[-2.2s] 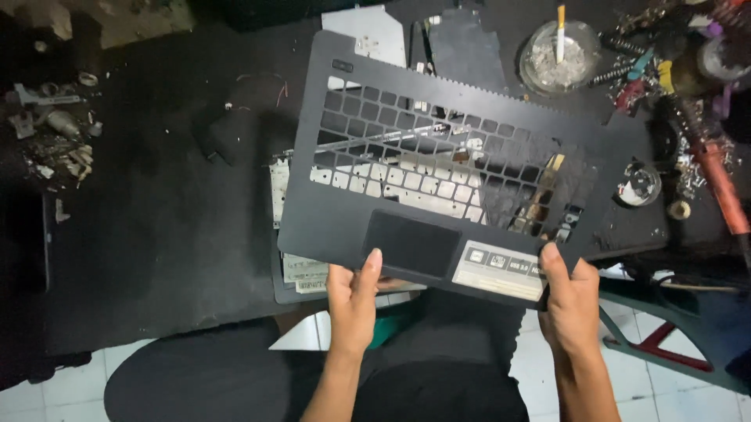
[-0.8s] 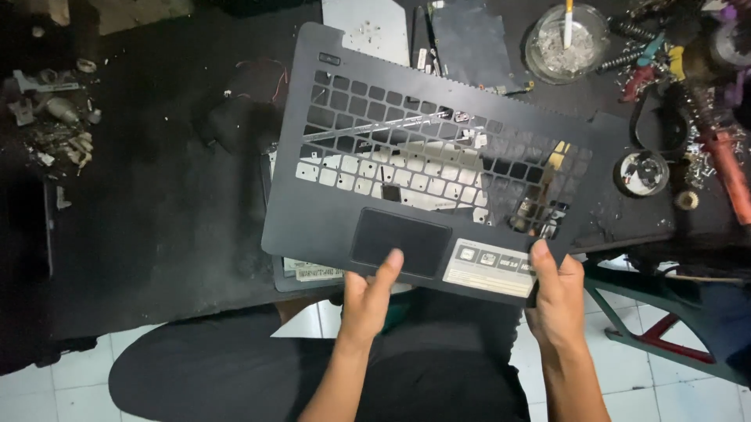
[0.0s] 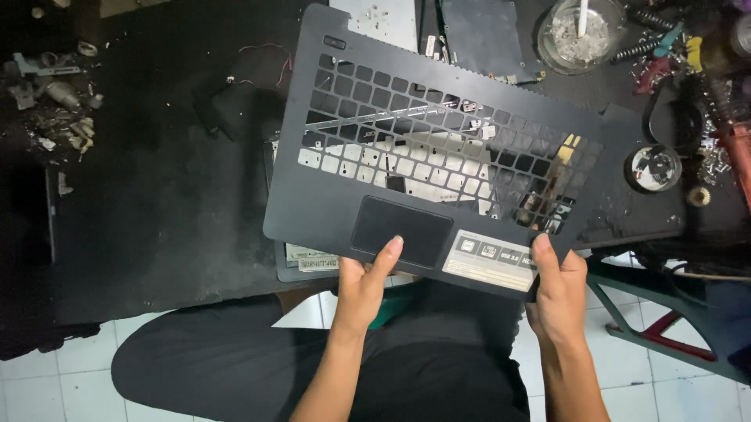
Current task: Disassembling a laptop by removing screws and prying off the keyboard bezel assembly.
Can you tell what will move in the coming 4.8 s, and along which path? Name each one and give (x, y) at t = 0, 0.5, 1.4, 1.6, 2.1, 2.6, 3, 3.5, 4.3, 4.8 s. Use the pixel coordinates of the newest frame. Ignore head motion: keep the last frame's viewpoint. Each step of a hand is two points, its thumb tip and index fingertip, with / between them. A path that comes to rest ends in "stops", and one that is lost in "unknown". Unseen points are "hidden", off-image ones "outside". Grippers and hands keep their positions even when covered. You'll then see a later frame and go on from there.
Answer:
left hand: (393, 247)/(373, 210) (426, 258)/(399, 210) (365, 233)/(357, 201) (387, 238)/(371, 202) (430, 261)/(409, 210) (402, 248)/(388, 214) (365, 232)/(358, 202) (385, 238)/(363, 203) (424, 264)/(413, 222) (410, 252)/(398, 212)

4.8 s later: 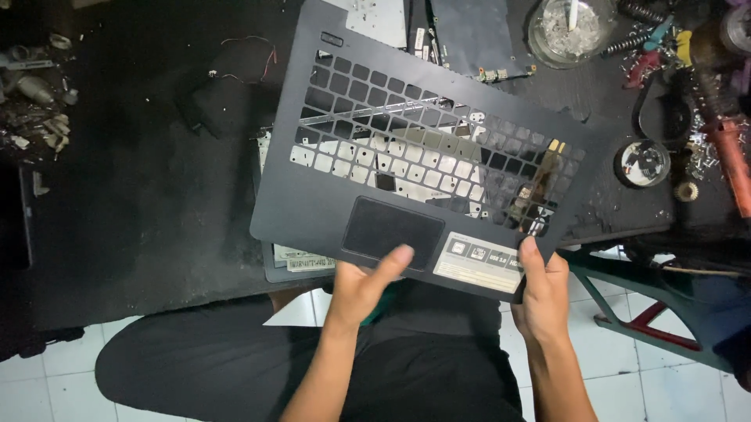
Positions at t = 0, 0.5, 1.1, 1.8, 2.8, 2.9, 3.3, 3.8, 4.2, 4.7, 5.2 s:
dark grey laptop keyboard bezel with touchpad: (432, 158) (431, 156) (352, 179) (361, 186) (394, 183) (395, 182) (412, 179) (407, 185) (406, 189) (406, 184) (417, 178)
left hand: (401, 253)/(388, 212) (383, 247)/(366, 212) (335, 245)/(327, 263) (338, 255)/(308, 222) (390, 266)/(382, 246) (390, 265)/(384, 253) (406, 263)/(394, 226) (372, 248)/(353, 214) (348, 251)/(342, 214) (376, 256)/(351, 220) (407, 258)/(391, 224)
right hand: (526, 239)/(504, 232) (524, 237)/(501, 235) (546, 236)/(509, 242) (542, 262)/(468, 252) (509, 247)/(499, 260) (510, 247)/(495, 256) (526, 250)/(509, 256) (520, 251)/(505, 259) (530, 246)/(503, 251) (527, 243)/(504, 252) (536, 246)/(507, 243)

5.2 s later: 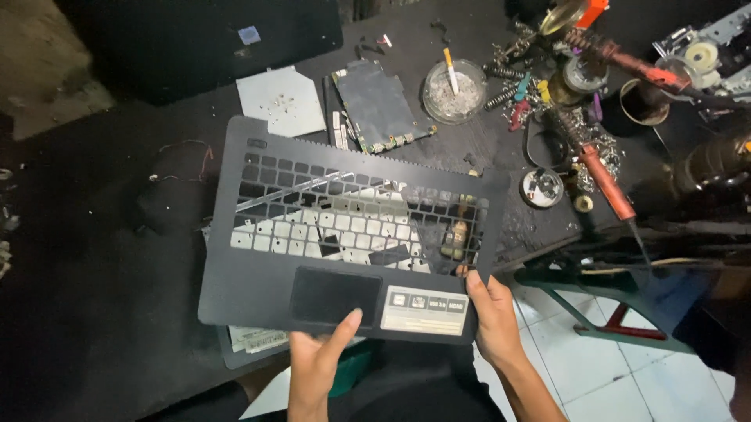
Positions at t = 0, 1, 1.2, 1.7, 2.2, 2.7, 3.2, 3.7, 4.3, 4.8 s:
dark grey laptop keyboard bezel with touchpad: (354, 237) (353, 239) (351, 239) (350, 237) (384, 232) (394, 242) (395, 249) stops
left hand: (357, 314)/(339, 284) (315, 313)/(295, 287) (308, 310)/(286, 282) (355, 319)/(337, 292) (183, 385)/(194, 378) outside outside outside stops
right hand: (471, 277)/(448, 279) (467, 277)/(449, 283) (464, 278)/(448, 285) (462, 278)/(444, 286) (484, 263)/(472, 286) (483, 275)/(492, 310) (477, 280)/(493, 316) stops

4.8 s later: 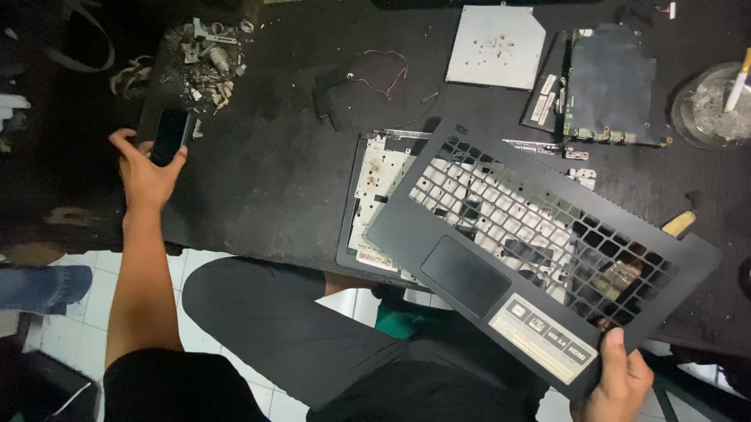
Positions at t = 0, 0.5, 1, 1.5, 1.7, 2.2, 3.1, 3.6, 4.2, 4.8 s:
left hand: (182, 154)/(138, 138) (180, 152)/(135, 140) (181, 149)/(132, 140) (181, 152)/(134, 143) (181, 151)/(134, 144) (180, 152)/(135, 139) (179, 151)/(133, 140) (179, 151)/(135, 142) (179, 149)/(137, 138) (358, 345)/(393, 317)
right hand: (615, 331)/(616, 380) (615, 330)/(610, 376) (608, 328)/(587, 353) (608, 328)/(599, 364) (610, 330)/(605, 373) (611, 328)/(604, 369) (610, 328)/(604, 371) (611, 329)/(613, 376) (609, 329)/(591, 353) (650, 348)/(617, 333)

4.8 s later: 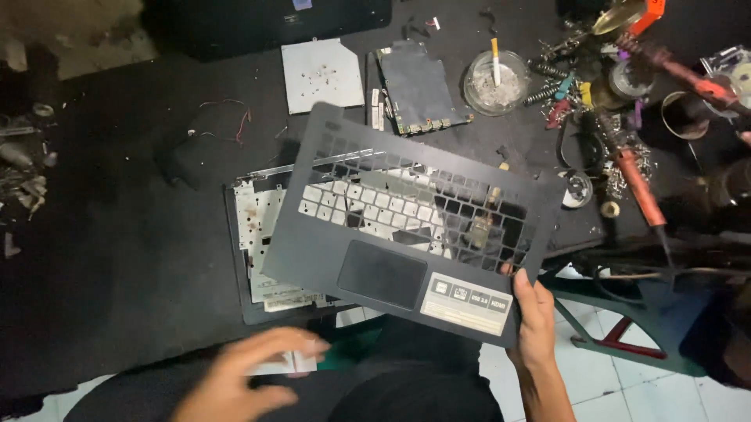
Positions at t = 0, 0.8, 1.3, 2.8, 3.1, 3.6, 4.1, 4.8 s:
dark grey laptop keyboard bezel with touchpad: (411, 229) (361, 238) (343, 246) (319, 250) (328, 249) (335, 244) (344, 232) (370, 211)
black and silver screwdriver: hidden (540, 274) (564, 293) (590, 352) (447, 290) (391, 265) (486, 248) (496, 221)
left hand: (296, 393)/(320, 347) (337, 286)/(316, 247) (348, 338)/(345, 306) (328, 305)/(318, 302) (325, 293)/(325, 311) (326, 296)/(305, 262) (320, 291)/(298, 247) (337, 283)/(322, 265)
right hand: (522, 273)/(499, 273) (528, 276)/(509, 267) (551, 303)/(632, 258) (608, 382)/(502, 318) (430, 298)/(486, 249) (378, 275)/(417, 228) (483, 252)/(466, 239) (466, 238)/(460, 227)

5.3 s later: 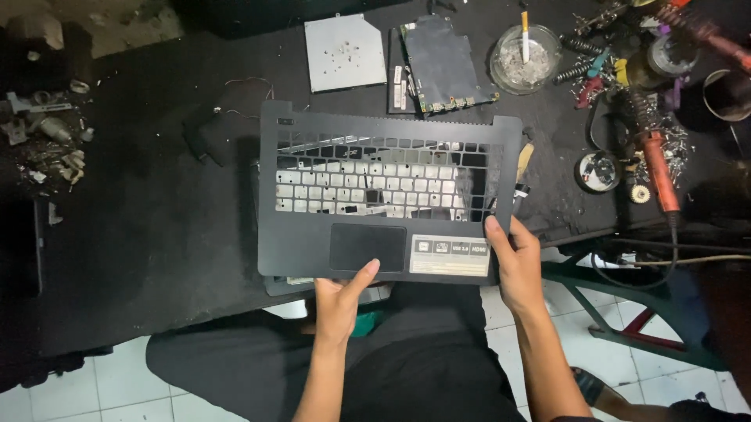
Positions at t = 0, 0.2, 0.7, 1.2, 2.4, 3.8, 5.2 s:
dark grey laptop keyboard bezel with touchpad: (386, 197) (384, 196) (381, 197) (380, 195) (382, 194) (390, 189) (275, 206)
black and silver screwdriver: (516, 205) (515, 203) (513, 203) (512, 202) (515, 201) (522, 195) (477, 235)
left hand: (378, 267)/(348, 232) (382, 266)/(354, 231) (385, 271)/(358, 234) (385, 270)/(353, 230) (366, 259)/(338, 228) (377, 273)/(357, 244) (230, 285)/(242, 253)
right hand: (490, 223)/(480, 216) (488, 223)/(479, 215) (485, 222)/(478, 213) (483, 222)/(476, 213) (487, 223)/(478, 220) (497, 219)/(491, 210) (466, 252)/(455, 261)

